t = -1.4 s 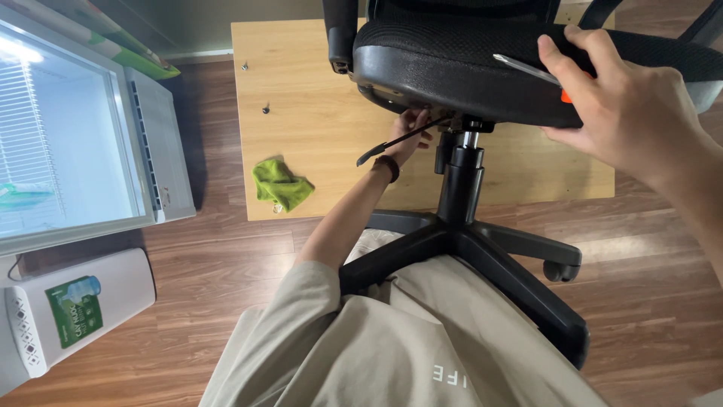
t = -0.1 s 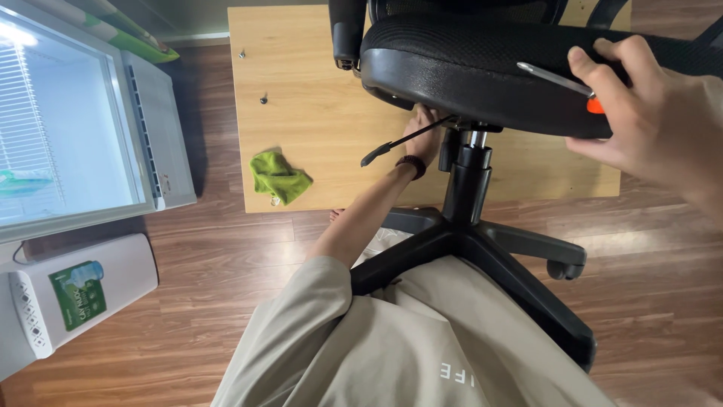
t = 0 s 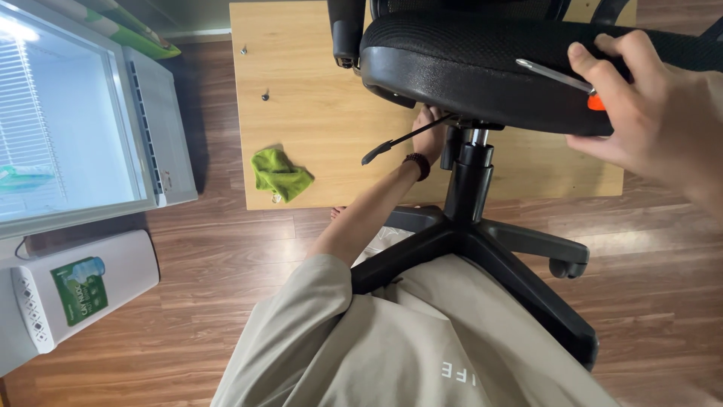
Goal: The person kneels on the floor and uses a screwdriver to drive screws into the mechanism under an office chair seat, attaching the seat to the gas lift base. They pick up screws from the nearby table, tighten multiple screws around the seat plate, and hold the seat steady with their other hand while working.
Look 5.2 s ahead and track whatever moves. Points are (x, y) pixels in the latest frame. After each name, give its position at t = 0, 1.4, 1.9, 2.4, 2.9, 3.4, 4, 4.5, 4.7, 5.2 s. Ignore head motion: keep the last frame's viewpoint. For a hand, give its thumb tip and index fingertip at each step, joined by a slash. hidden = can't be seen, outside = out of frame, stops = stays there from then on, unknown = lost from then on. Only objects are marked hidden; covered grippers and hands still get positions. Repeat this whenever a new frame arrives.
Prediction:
black office chair: (482, 109) (495, 118) (498, 112) (511, 117) (524, 121) (543, 135) (546, 136) (548, 138) stops
orange and blue screwdriver: (594, 99) (595, 79) (600, 76) (599, 85) (606, 84) (610, 97) (608, 102) stops
small black screw: hidden (440, 127) (439, 134) (449, 144) (452, 134) hidden hidden hidden hidden hidden
left hand: (438, 110)/(436, 111) (435, 129)/(439, 130) (433, 138)/(440, 139) (439, 145)/(447, 149) (443, 137)/(454, 141) (444, 125)/(442, 123) (441, 112)/(440, 113) stops
right hand: (571, 136)/(580, 54) (566, 123)/(609, 66) (570, 128)/(618, 81) (571, 127)/(614, 74) (580, 130)/(622, 74) (584, 134)/(620, 65) (581, 143)/(618, 65) (581, 149)/(616, 66) stops

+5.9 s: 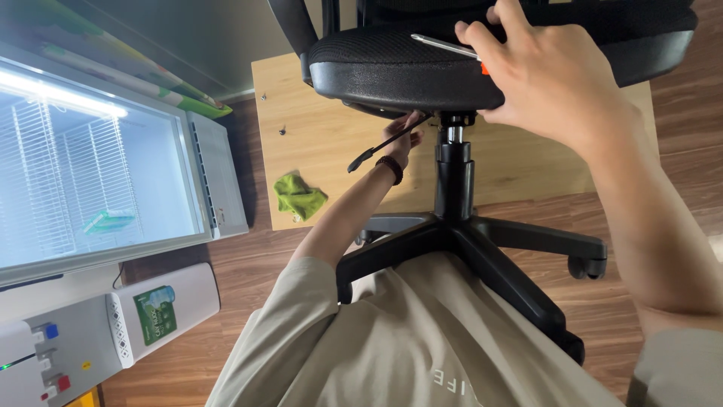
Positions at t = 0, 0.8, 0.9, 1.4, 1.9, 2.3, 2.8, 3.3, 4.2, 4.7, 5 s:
orange and blue screwdriver: (483, 63) (483, 63) (482, 65) (483, 68) (484, 68) (484, 67) (481, 68) (482, 69) (482, 75) (438, 196) (422, 171)
left hand: (416, 113)/(414, 117) (414, 117)/(419, 117) (415, 116)/(419, 118) (413, 115)/(415, 116) (414, 114)/(422, 122) (417, 115)/(425, 121) (420, 112)/(424, 115) (418, 116)/(424, 119) (412, 115)/(424, 120) (424, 126)/(426, 121) (416, 121)/(420, 121)
right hand: (483, 111)/(473, 23) (484, 111)/(473, 22) (483, 112)/(473, 22) (485, 110)/(473, 29) (487, 106)/(473, 29) (487, 113)/(477, 27) (481, 109)/(471, 28) (483, 110)/(472, 30) (466, 116)/(460, 34) (426, 203)/(429, 207) (415, 168)/(413, 173)

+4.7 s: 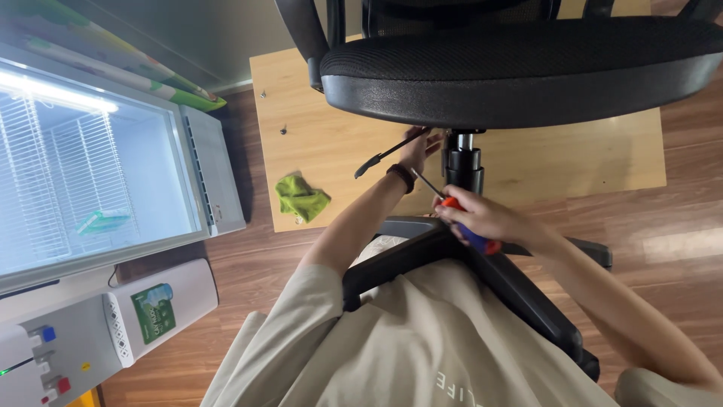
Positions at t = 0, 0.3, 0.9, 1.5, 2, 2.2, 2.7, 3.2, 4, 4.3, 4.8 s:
orange and blue screwdriver: (450, 205) (430, 176) (425, 155) (429, 153) (428, 153) (429, 154) (426, 155) (424, 153) (426, 154) (424, 154) (419, 158)
left hand: (430, 127)/(431, 122) (422, 123)/(426, 122) (413, 112)/(424, 113) (419, 109)/(426, 113) (405, 149)/(411, 146) (411, 150)/(413, 142) (423, 111)/(427, 113) (419, 112)/(427, 113) (422, 111)/(430, 111) (421, 112)/(428, 114) (421, 114)/(429, 119)
right hand: (438, 213)/(440, 216) (424, 173)/(421, 178) (419, 150)/(420, 154) (420, 149)/(426, 148) (421, 151)/(426, 149) (419, 151)/(428, 147) stops

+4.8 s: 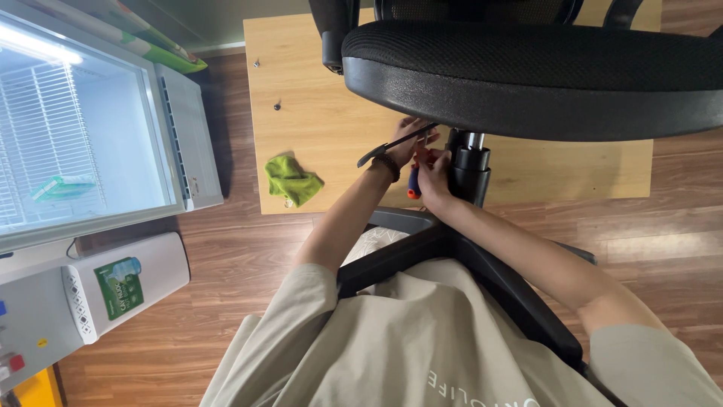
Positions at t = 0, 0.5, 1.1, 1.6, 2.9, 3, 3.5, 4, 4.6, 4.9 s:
black office chair: (480, 115) (480, 115) (480, 115) (480, 115) (480, 115) (480, 115) (480, 115) (474, 115) (476, 113) (495, 108)
orange and blue screwdriver: (420, 159) (423, 157) (424, 157) (425, 159) (405, 164) (399, 163) (407, 149) (399, 159) (319, 181) (300, 145)
left hand: (426, 114)/(433, 119) (425, 114)/(431, 117) (427, 113)/(432, 115) (426, 113)/(431, 117) (405, 167)/(411, 165) (401, 167)/(407, 165) (414, 155)/(413, 155) (408, 163)/(404, 169) (330, 183)/(327, 190) (326, 149)/(315, 146)
right hand: (421, 147)/(426, 152) (418, 146)/(426, 148) (430, 147)/(427, 147) (421, 146)/(428, 144) (462, 275)/(432, 242) (577, 323)/(562, 304) (492, 117)/(495, 122) (442, 133)/(481, 34) (473, 124)/(476, 56) (551, 117)/(576, 59)

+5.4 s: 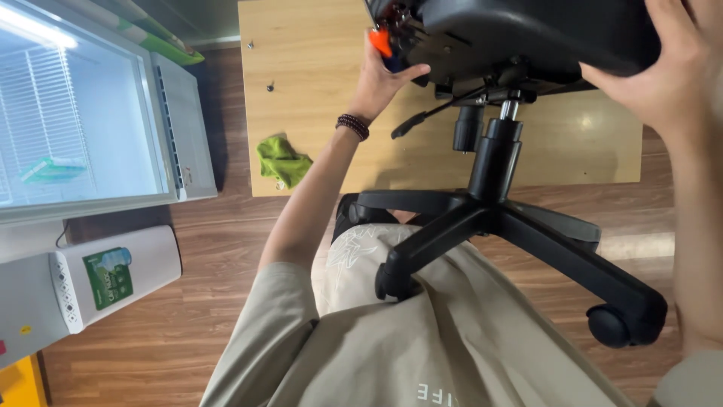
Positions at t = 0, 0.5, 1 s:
black office chair: (511, 85) (523, 99) (532, 109)
orange and blue screwdriver: (380, 42) (393, 54) (400, 58)
left hand: (427, 67)/(397, 29) (433, 67)/(420, 61) (439, 71)/(424, 59)
right hand: (594, 57)/outside (607, 96)/(672, 29) (483, 151)/(540, 137)

